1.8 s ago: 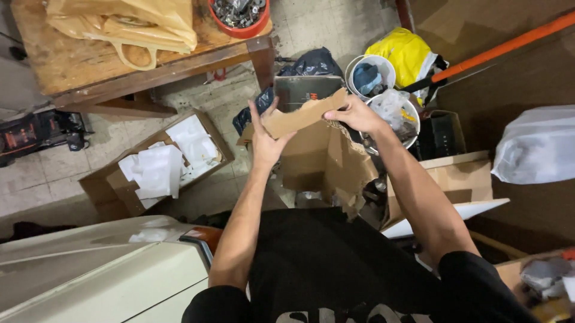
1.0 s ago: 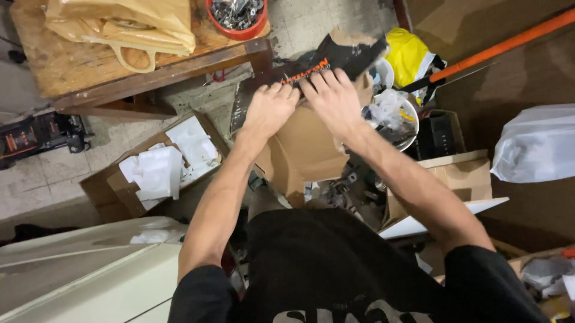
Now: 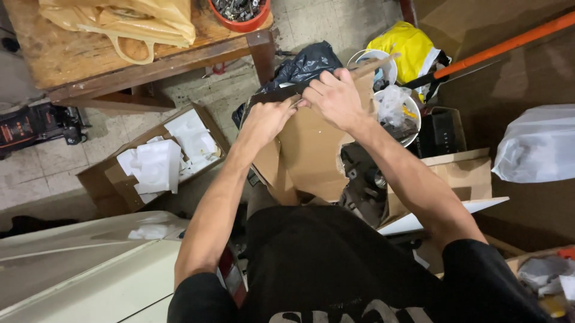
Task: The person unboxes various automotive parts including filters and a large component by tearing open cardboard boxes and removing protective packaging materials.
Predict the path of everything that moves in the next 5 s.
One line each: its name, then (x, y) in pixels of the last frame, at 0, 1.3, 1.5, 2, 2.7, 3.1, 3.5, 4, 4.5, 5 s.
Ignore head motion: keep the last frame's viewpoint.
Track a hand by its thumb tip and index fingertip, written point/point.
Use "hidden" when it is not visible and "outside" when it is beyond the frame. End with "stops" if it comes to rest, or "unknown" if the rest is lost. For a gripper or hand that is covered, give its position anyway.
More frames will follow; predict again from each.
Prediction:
black and orange printed cardboard box: (307, 135) (301, 138) (300, 139) (301, 141) (300, 141) (295, 141) (312, 154) (311, 163) (287, 146) (268, 164)
left hand: (293, 111)/(298, 100) (291, 112)/(286, 113) (295, 121)/(292, 122) (301, 140)/(293, 143) (303, 136)/(304, 120) (308, 139)/(309, 127) (326, 168)/(330, 156) (307, 193)/(308, 186) (319, 167)/(308, 154) (321, 166)/(306, 160)
right hand: (300, 99)/(312, 96) (291, 104)/(299, 105) (292, 95)/(302, 100) (300, 124)/(310, 119) (312, 111)/(324, 115) (314, 87)/(323, 99) (344, 72)/(349, 86) (357, 59)/(364, 81) (334, 89)/(336, 101) (306, 146)/(314, 143)

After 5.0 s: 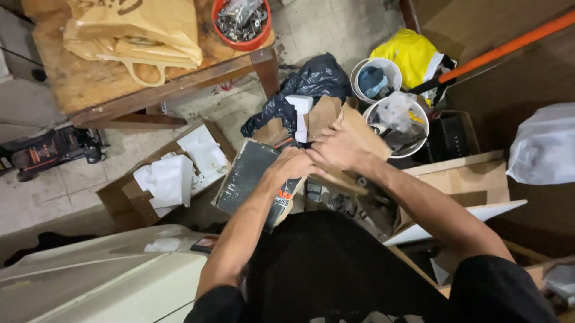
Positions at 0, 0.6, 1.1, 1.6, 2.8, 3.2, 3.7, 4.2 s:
black and orange printed cardboard box: (274, 175) (278, 186) (275, 184) (272, 193) (254, 198) (245, 182) (248, 164) (271, 179)
torn brown cardboard piece: hidden (362, 146) (361, 150) (351, 146) (350, 135) (322, 123) stops
left hand: (325, 174)/(311, 169) (328, 166)/(314, 169) (326, 173)/(315, 169) (309, 166)/(302, 165) (274, 164)/(267, 165) (269, 150)/(260, 155) (252, 141)/(243, 140) (280, 151)/(274, 152)
right hand: (309, 156)/(318, 153) (316, 138)/(330, 148) (313, 139)/(329, 148) (304, 162)/(306, 154) (389, 96)/(382, 104) (298, 133)/(305, 116) (289, 125)/(301, 124) (286, 128)/(290, 97)

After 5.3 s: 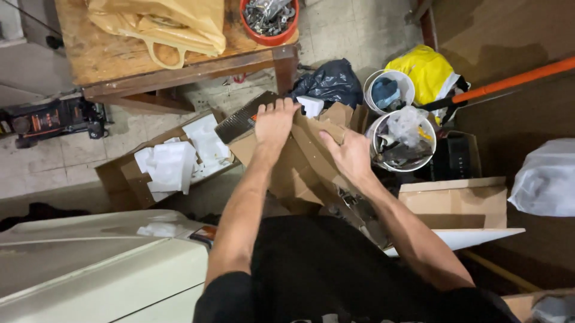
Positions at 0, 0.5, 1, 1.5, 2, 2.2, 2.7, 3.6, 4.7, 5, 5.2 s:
black and orange printed cardboard box: (296, 157) (295, 154) (268, 157) (307, 153) (281, 169) (283, 176) (306, 186) (332, 210) (373, 175) (367, 161) (359, 149)
torn cardboard flap: hidden hidden hidden hidden (222, 129) (221, 141) (215, 146) (160, 149) hidden hidden hidden
left hand: (302, 105)/(287, 107) (295, 80)/(282, 81) (202, 64)/(202, 66) (265, 91)/(262, 101) (297, 137)/(291, 130) (295, 138)/(281, 145) (270, 134)/(269, 141) (205, 104)/(195, 126) (325, 140)/(321, 122) (323, 137)/(309, 120) (334, 136)/(328, 146)
right hand: (323, 131)/(330, 132) (321, 148)/(332, 152) (387, 206)/(387, 197) (295, 161)/(301, 154) (277, 163)/(276, 144) (274, 170)/(280, 154) (275, 164)/(278, 163) (302, 213)/(307, 210) (406, 132)/(401, 137) (422, 117)/(418, 126) (420, 107)/(419, 117)

